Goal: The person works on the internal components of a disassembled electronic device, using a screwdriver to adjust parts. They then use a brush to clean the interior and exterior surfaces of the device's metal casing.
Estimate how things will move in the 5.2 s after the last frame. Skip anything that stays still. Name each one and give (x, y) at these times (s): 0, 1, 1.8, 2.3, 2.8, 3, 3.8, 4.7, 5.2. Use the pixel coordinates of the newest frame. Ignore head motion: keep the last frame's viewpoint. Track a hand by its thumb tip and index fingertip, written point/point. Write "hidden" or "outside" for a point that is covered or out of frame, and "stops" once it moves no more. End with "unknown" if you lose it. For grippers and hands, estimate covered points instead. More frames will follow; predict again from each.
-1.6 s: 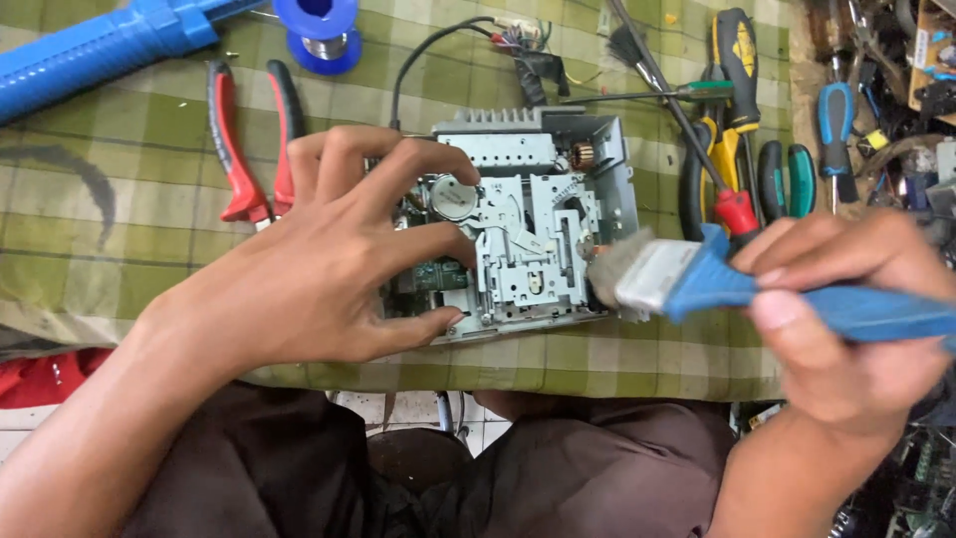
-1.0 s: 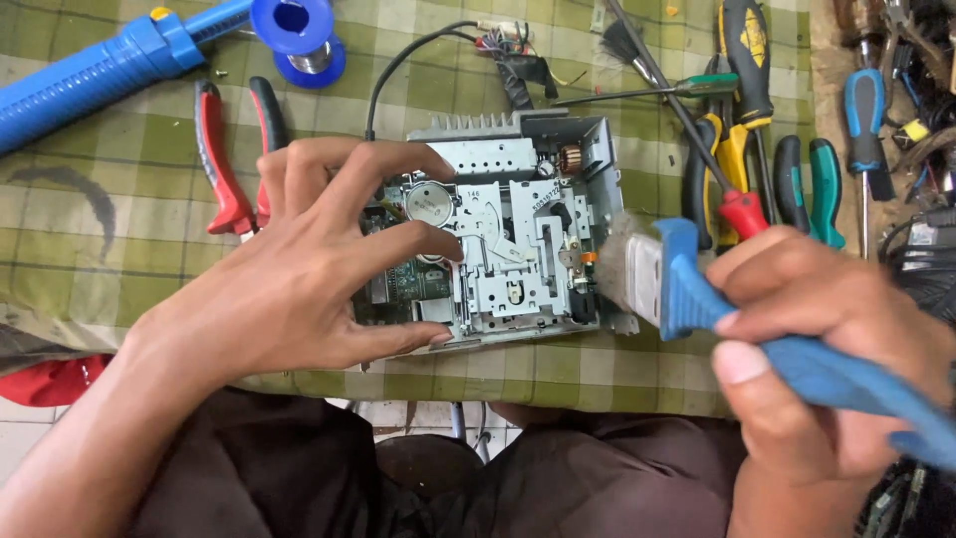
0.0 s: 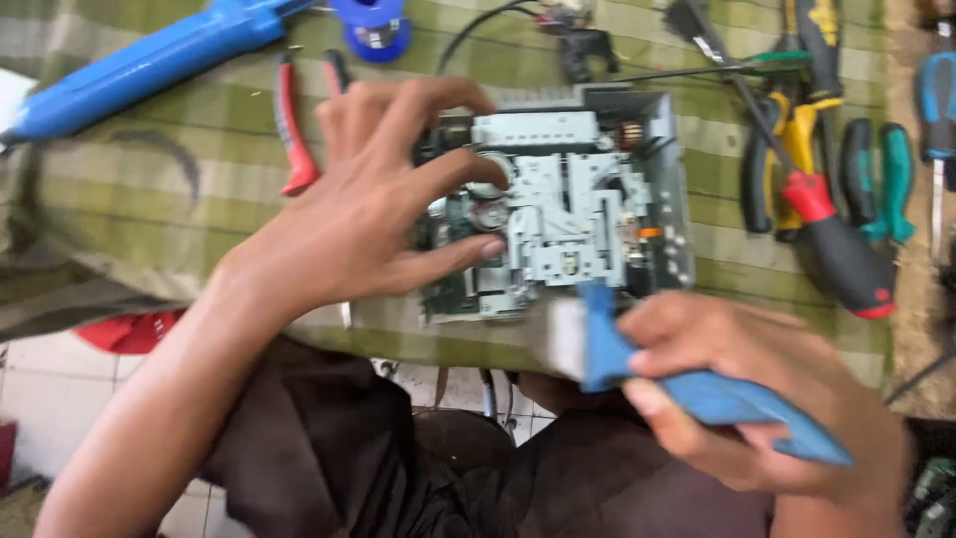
silver metal car stereo chassis: (550, 206) (498, 242) (531, 230) (597, 73) (606, 114) (607, 123) (560, 169) (566, 159) (566, 158)
blue-handled paintbrush: (672, 374) hidden (844, 113) stops
black RCA cable with red and white plugs: (500, 10) (500, 10) (500, 10) (500, 10) (500, 10) (500, 10) (500, 10) (574, 389) (522, 471)
left hand: (505, 250)/(494, 190) (381, 139)/(363, 97) (399, 159)/(377, 204) (373, 23)/(351, 67) (405, 163)/(366, 131) (394, 200)/(374, 27) (469, 302)/(480, 138) (472, 258)/(484, 128) (469, 278)/(461, 160)

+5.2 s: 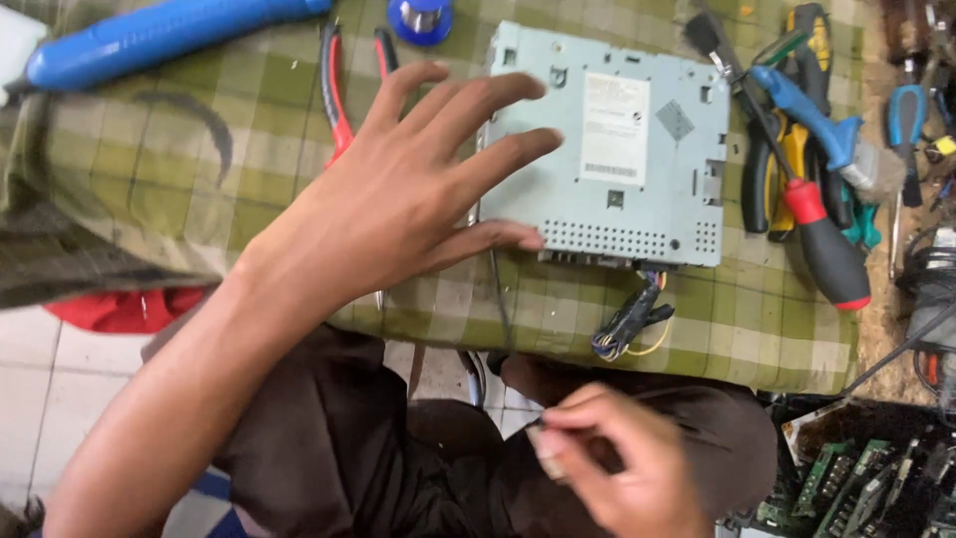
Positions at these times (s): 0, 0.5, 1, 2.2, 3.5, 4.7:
small black-bristled brush: (732, 72) (732, 72) (732, 72) (732, 72) (748, 39) (758, 186)
black RCA cable with red and white plugs: (544, 445) (510, 396) (409, 288) (724, 245) (582, 184) (599, 171)
left hand: (549, 248)/(553, 134) (552, 377)/(517, 351) (485, 314)/(455, 322) (654, 243)/(622, 235) (514, 180)/(606, 193) (510, 179)/(589, 181)
right hand: (543, 435)/(547, 421) (577, 360)/(573, 339) (558, 308)/(557, 305) (786, 193)/(785, 152) (739, 44)/(781, 36) (671, 193)/(701, 174)

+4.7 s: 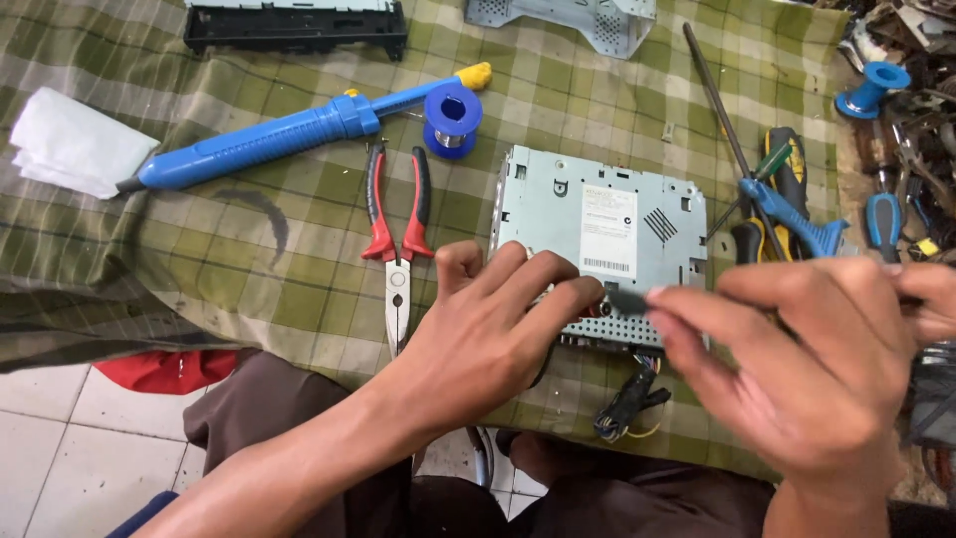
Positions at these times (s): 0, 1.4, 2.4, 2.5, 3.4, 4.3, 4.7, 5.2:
small black-bristled brush: (717, 303) (681, 306) (707, 301) (700, 324) (731, 330) (704, 328) (701, 323) (724, 301)
black RCA cable with red and white plugs: (575, 309) (570, 304) (574, 312) (574, 310) (575, 322) (553, 320) (558, 321) (572, 321)
left hand: (519, 287)/(582, 292) (535, 299)/(561, 299) (539, 313)/(562, 322) (526, 309)/(558, 319) (568, 335)/(593, 357) (532, 340)/(573, 371) (531, 338)/(572, 368) (553, 344)/(580, 376)
right hand: (648, 306)/(671, 291) (614, 306)/(632, 305) (635, 318)/(650, 305) (640, 340)/(657, 321) (669, 339)/(673, 334) (637, 334)/(652, 325) (628, 330)/(641, 323) (650, 307)/(668, 305)

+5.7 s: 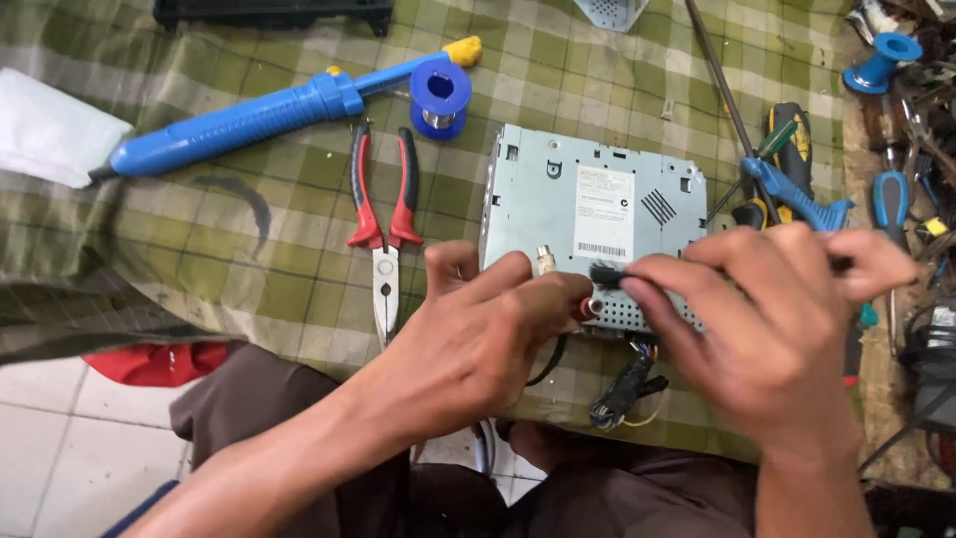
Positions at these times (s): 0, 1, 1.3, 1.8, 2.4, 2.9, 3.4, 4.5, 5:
small black-bristled brush: (695, 273) (711, 297) (678, 312) (681, 282) (679, 244) (723, 301) (718, 304) (710, 294) (704, 291)
black RCA cable with red and white plugs: (566, 302) (558, 306) (551, 313) (555, 309) (541, 279) (581, 305) (579, 303) (579, 310) (576, 310)
left hand: (523, 304)/(556, 302) (571, 310)/(575, 276) (576, 324)/(544, 255) (554, 311)/(553, 280) (535, 273)/(538, 249) (526, 285)/(593, 294) (513, 289)/(589, 291) (553, 306)/(586, 303) (541, 289)/(578, 303)
right hand: (630, 286)/(652, 277) (653, 295)/(681, 275) (636, 291)/(662, 280) (623, 275)/(647, 272) (597, 250)/(630, 245) (658, 312)/(679, 296) (654, 313)/(667, 296) (637, 307)/(666, 302) (634, 306)/(660, 310)

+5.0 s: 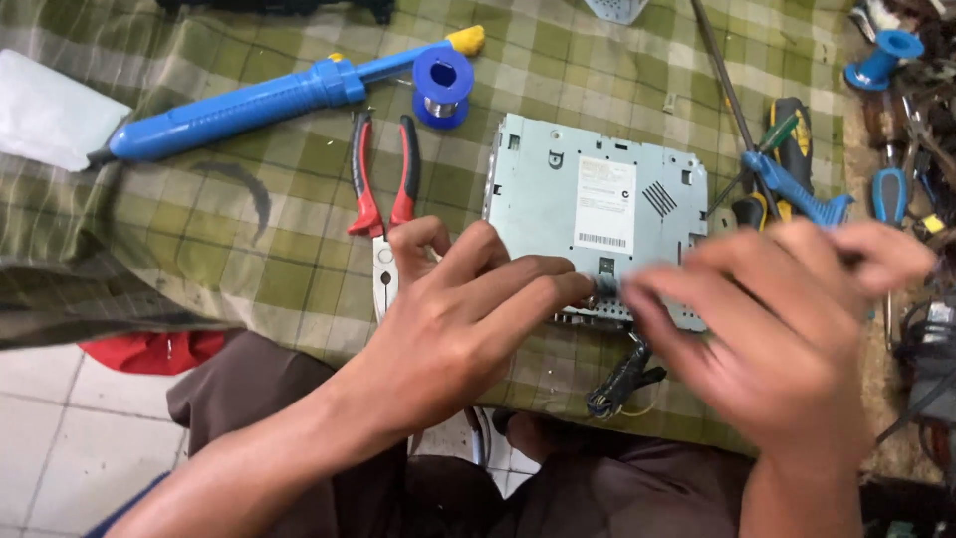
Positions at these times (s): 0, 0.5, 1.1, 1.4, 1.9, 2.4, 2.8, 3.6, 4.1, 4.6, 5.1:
small black-bristled brush: (702, 278) (695, 307) (700, 268) (726, 255) (700, 283) (680, 258) (714, 257) (698, 256) (729, 226) (723, 220) (697, 232)
black RCA cable with red and white plugs: (575, 297) (575, 296) (568, 305) (583, 285) (554, 298) (556, 286) (540, 277) stops
left hand: (541, 277)/(577, 290) (530, 278)/(581, 286) (564, 306)/(533, 231) (547, 276)/(480, 251) (556, 294)/(522, 238) (554, 301)/(578, 268) (497, 299)/(562, 269) (495, 299)/(562, 259) (528, 293)/(561, 253) (507, 290)/(556, 256) (528, 287)/(563, 255)
right hand: (633, 294)/(659, 298) (637, 329)/(648, 302) (610, 310)/(629, 266) (638, 287)/(669, 244) (622, 323)/(634, 283) (634, 266)/(647, 257) (654, 259)/(673, 252) (641, 264)/(664, 256) (660, 222)/(690, 232) (656, 221)/(682, 217) (630, 235)/(653, 240)

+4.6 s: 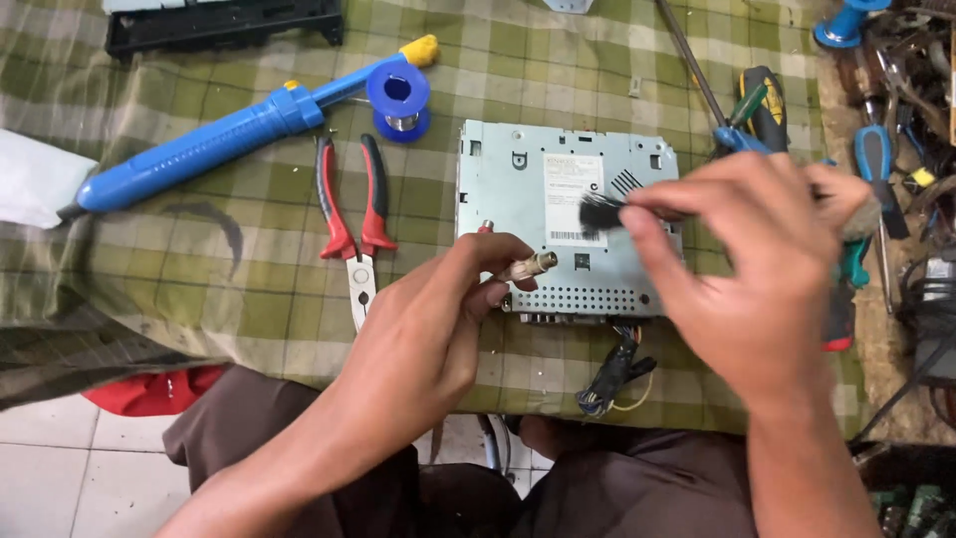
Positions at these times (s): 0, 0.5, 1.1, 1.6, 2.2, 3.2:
silver metal car stereo chassis: (569, 220) (569, 220) (569, 220) (569, 220) (565, 222) (616, 151)
small black-bristled brush: (680, 206) (654, 221) (652, 252) (793, 192) (765, 211) hidden
black RCA cable with red and white plugs: (508, 269) (509, 271) (508, 268) (457, 254) (585, 302) (585, 302)
left hand: (470, 294)/(516, 256) (490, 289)/(523, 254) (477, 288)/(517, 248) (460, 259)/(402, 204) (455, 324)/(421, 258) (496, 197)/(485, 99)
right hand: (618, 212)/(644, 206) (591, 228)/(616, 231) (605, 246)/(620, 247) (777, 180)/(773, 174) (647, 323)/(723, 334) (813, 127)/(791, 191)

